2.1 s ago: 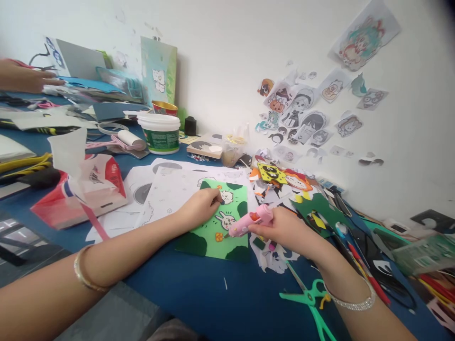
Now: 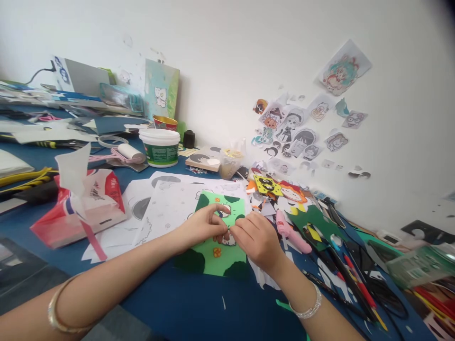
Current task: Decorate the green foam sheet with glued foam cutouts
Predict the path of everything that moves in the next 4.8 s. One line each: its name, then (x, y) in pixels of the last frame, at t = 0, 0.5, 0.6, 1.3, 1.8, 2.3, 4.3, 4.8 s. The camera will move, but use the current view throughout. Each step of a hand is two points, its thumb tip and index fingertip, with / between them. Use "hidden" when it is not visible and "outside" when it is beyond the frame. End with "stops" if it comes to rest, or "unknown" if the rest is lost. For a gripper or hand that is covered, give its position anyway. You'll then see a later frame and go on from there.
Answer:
green foam sheet with cartoon cutouts: (215, 238) (215, 238) (215, 238) (215, 238) (215, 238) (215, 238) (207, 238) (216, 226)
small dark green foam stem: (229, 229) hidden hidden hidden hidden hidden (197, 255) (198, 242)
left hand: (228, 230)/(230, 216) (220, 233)/(224, 224) (218, 240)/(225, 229) (215, 248)/(227, 234) (216, 248)/(227, 235) (216, 248)/(227, 235) (195, 223)/(215, 193) (218, 209)/(236, 199)
right hand: (234, 228)/(235, 237) (231, 247)/(232, 252) (231, 250)/(231, 255) (227, 253)/(227, 256) stops

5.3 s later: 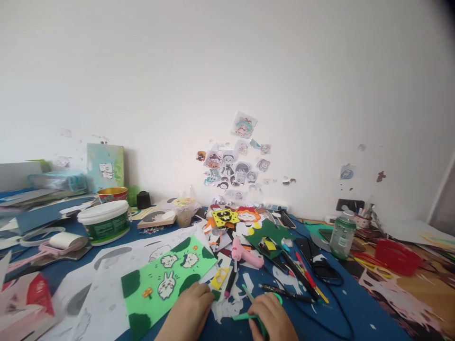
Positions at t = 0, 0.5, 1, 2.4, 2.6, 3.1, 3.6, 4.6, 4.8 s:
pink hot glue gun: (244, 253) (244, 253) (244, 253) (244, 253) (244, 253) (244, 253) (244, 253) (250, 242) (250, 238)
small dark green foam stem: hidden hidden hidden (226, 260) (226, 262) (227, 262) (228, 262) (215, 246) (213, 246)
left hand: (209, 296)/(218, 305) (219, 283)/(220, 288) (226, 268)/(221, 275) (229, 262)/(225, 261) (227, 264)/(225, 266) (221, 270)/(221, 280) (227, 263)/(226, 273) (216, 251)/(216, 259) (214, 249)/(214, 256)
right hand: (258, 313)/(251, 319) (255, 317)/(250, 322) (257, 318)/(250, 321) (229, 262)/(228, 266) (230, 261)/(229, 268) (227, 262)/(228, 272) (231, 260)/(231, 268) (248, 247)/(248, 248) (250, 240)/(247, 249)

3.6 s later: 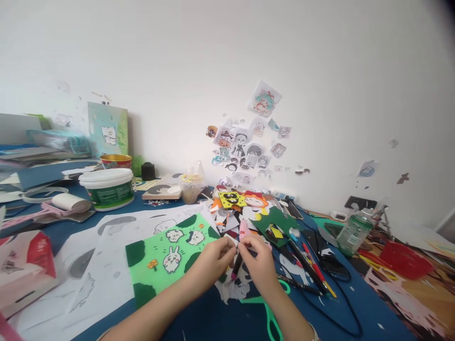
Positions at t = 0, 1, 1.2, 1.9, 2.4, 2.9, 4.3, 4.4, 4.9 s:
pink hot glue gun: (246, 230) (258, 227) (260, 224) (256, 232) (256, 233) (257, 233) hidden hidden hidden
small dark green foam stem: (237, 246) (223, 229) (221, 228) (224, 229) (225, 229) (224, 229) (237, 238) stops
left hand: (236, 247)/(234, 256) (224, 233)/(223, 241) (222, 231)/(221, 238) (222, 231)/(222, 239) (223, 231)/(222, 239) (223, 231)/(222, 238) (238, 238)/(234, 249) stops
right hand: (241, 244)/(240, 253) (257, 233)/(256, 233) (261, 227)/(256, 235) (258, 233)/(255, 251) (258, 234)/(258, 253) (258, 233)/(259, 253) (239, 239)/(237, 241) stops

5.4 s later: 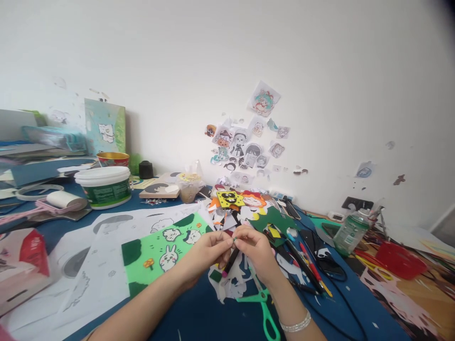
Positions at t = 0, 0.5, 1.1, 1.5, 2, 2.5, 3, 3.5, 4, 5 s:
green foam sheet with cartoon cutouts: (166, 255) (166, 255) (166, 255) (166, 259) (158, 269) (159, 267) (160, 265) (160, 266) (163, 268) (162, 272)
small dark green foam stem: (151, 268) (151, 268) (151, 268) (152, 271) (152, 295) (154, 297) (158, 299) (156, 300) (156, 302) (155, 304)
small dark green foam stem: (234, 240) (234, 240) (235, 231) (214, 230) stops
left hand: (235, 237)/(230, 252) (235, 237)/(228, 254) (195, 220)/(191, 226) (183, 229)/(177, 224) (194, 227)/(199, 223) unknown
right hand: (235, 241)/(233, 241) (235, 242)/(235, 243) (234, 232)/(235, 235) (218, 234)/(215, 238) (219, 234)/(215, 239) (220, 229)/(214, 235) (219, 229)/(215, 235) (218, 229)/(219, 229) (213, 229)/(218, 227) (217, 230)/(216, 226)

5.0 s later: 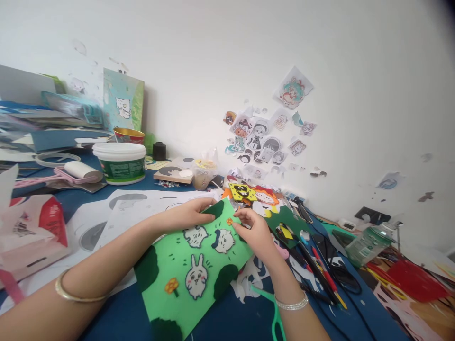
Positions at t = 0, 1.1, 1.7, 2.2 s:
pink hot glue gun: (281, 250) (281, 250) (281, 250) (265, 235)
green foam sheet with cartoon cutouts: (193, 265) (192, 261) (226, 207) (194, 208)
small dark green foam stem: (176, 294) (166, 291) (202, 208) (174, 203)
small dark green foam stem: (233, 225) (230, 229) (260, 209) (222, 217)
left hand: (220, 218)/(222, 215) (217, 217)/(220, 214) (203, 192)/(203, 194) (181, 188)/(179, 189)
right hand: (235, 223)/(234, 218) (239, 217)/(237, 232) (269, 206)/(259, 217) (278, 205)/(271, 215)

